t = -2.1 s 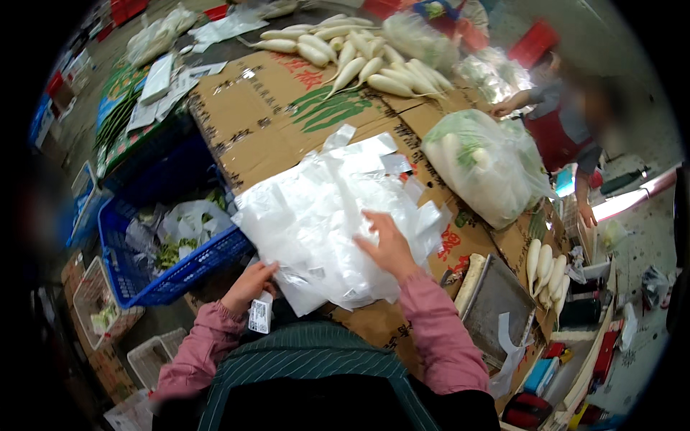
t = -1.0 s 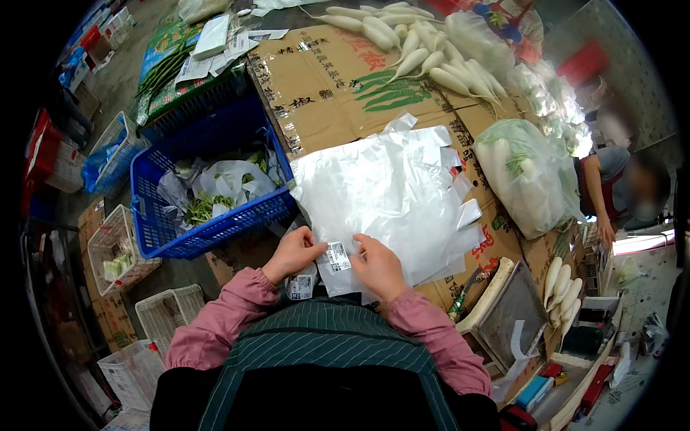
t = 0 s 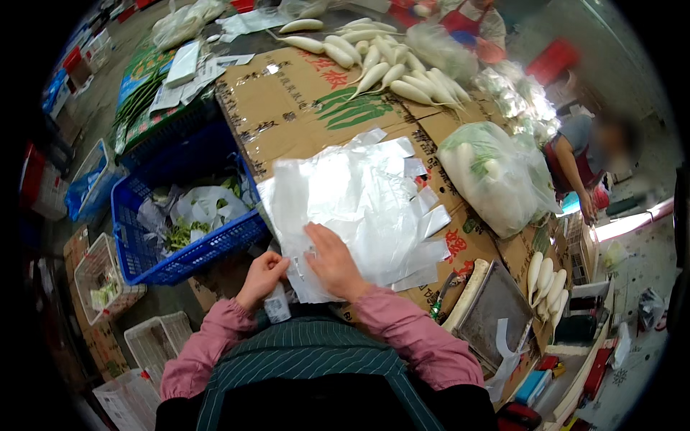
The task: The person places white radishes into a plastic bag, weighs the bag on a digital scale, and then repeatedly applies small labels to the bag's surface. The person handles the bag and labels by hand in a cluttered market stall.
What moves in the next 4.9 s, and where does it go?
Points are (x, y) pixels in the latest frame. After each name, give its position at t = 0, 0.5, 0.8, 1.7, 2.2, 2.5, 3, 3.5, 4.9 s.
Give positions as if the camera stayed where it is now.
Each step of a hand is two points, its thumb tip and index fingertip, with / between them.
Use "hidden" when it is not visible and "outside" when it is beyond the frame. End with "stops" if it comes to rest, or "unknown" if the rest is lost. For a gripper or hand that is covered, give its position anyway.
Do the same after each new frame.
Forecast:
stack of white plastic bags: (350, 215) (340, 222) (335, 221) (479, 173) (264, 37) (171, 5) (182, 70) (182, 62) hidden
strip of printed labels: (277, 306) (266, 316) (264, 322) (246, 310) (216, 234) (209, 223) (199, 217) (207, 210) (326, 297)
left hand: (288, 262)/(285, 265) (280, 274)/(277, 276) (254, 284)/(264, 293) (247, 318)/(253, 312) (215, 235)/(222, 231) (206, 224)/(214, 224) (202, 214)/(209, 216) (206, 206)/(212, 209) (331, 294)/(330, 296)
right hand: (301, 265)/(300, 237) (374, 200)/(409, 178) (372, 206)/(387, 191) (531, 144)/(515, 135) (352, 14)/(345, 22) outside (212, 50)/(215, 54) (214, 43)/(231, 35) (457, 361)/(464, 357)

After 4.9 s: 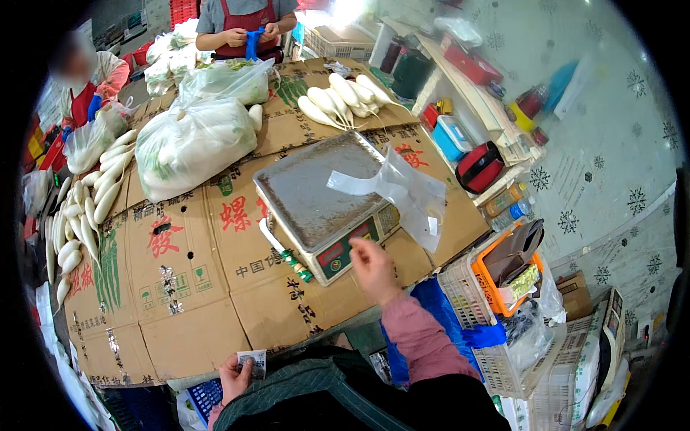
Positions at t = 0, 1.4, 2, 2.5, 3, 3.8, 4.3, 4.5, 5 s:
strip of printed labels: (252, 363) (192, 408) (190, 402) (181, 397) (236, 376) (308, 383) (312, 375) (324, 392) (331, 407)
single labeled translucent plastic bag: (410, 196) (107, 402) hidden hidden hidden hidden hidden hidden hidden
left hand: (250, 359)/(253, 359) (188, 410)/(187, 404) (187, 405)/(189, 401) (177, 396)/(179, 391) (233, 371)/(234, 364) (311, 375)/(314, 370) (317, 370)/(321, 366) (331, 388)/(336, 386) (330, 405)/(328, 402)
right hand: (354, 254)/(353, 244) (92, 375)/(98, 376) unknown

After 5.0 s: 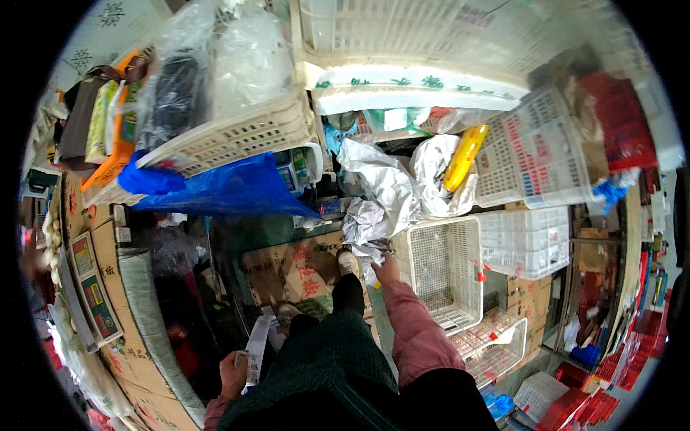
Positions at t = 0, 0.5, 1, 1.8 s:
strip of printed labels: (254, 356) (294, 347) (291, 341) (288, 332)
crumpled newspaper: (364, 226) (358, 224) (338, 180) (341, 197)
left hand: (245, 359)/(247, 356) (288, 357)/(288, 357) (286, 352)/(283, 351) (279, 348)/(276, 350)
right hand: (370, 264)/(381, 253) (370, 219)/(372, 216) (351, 202)/(356, 192) (384, 196)/(388, 193)

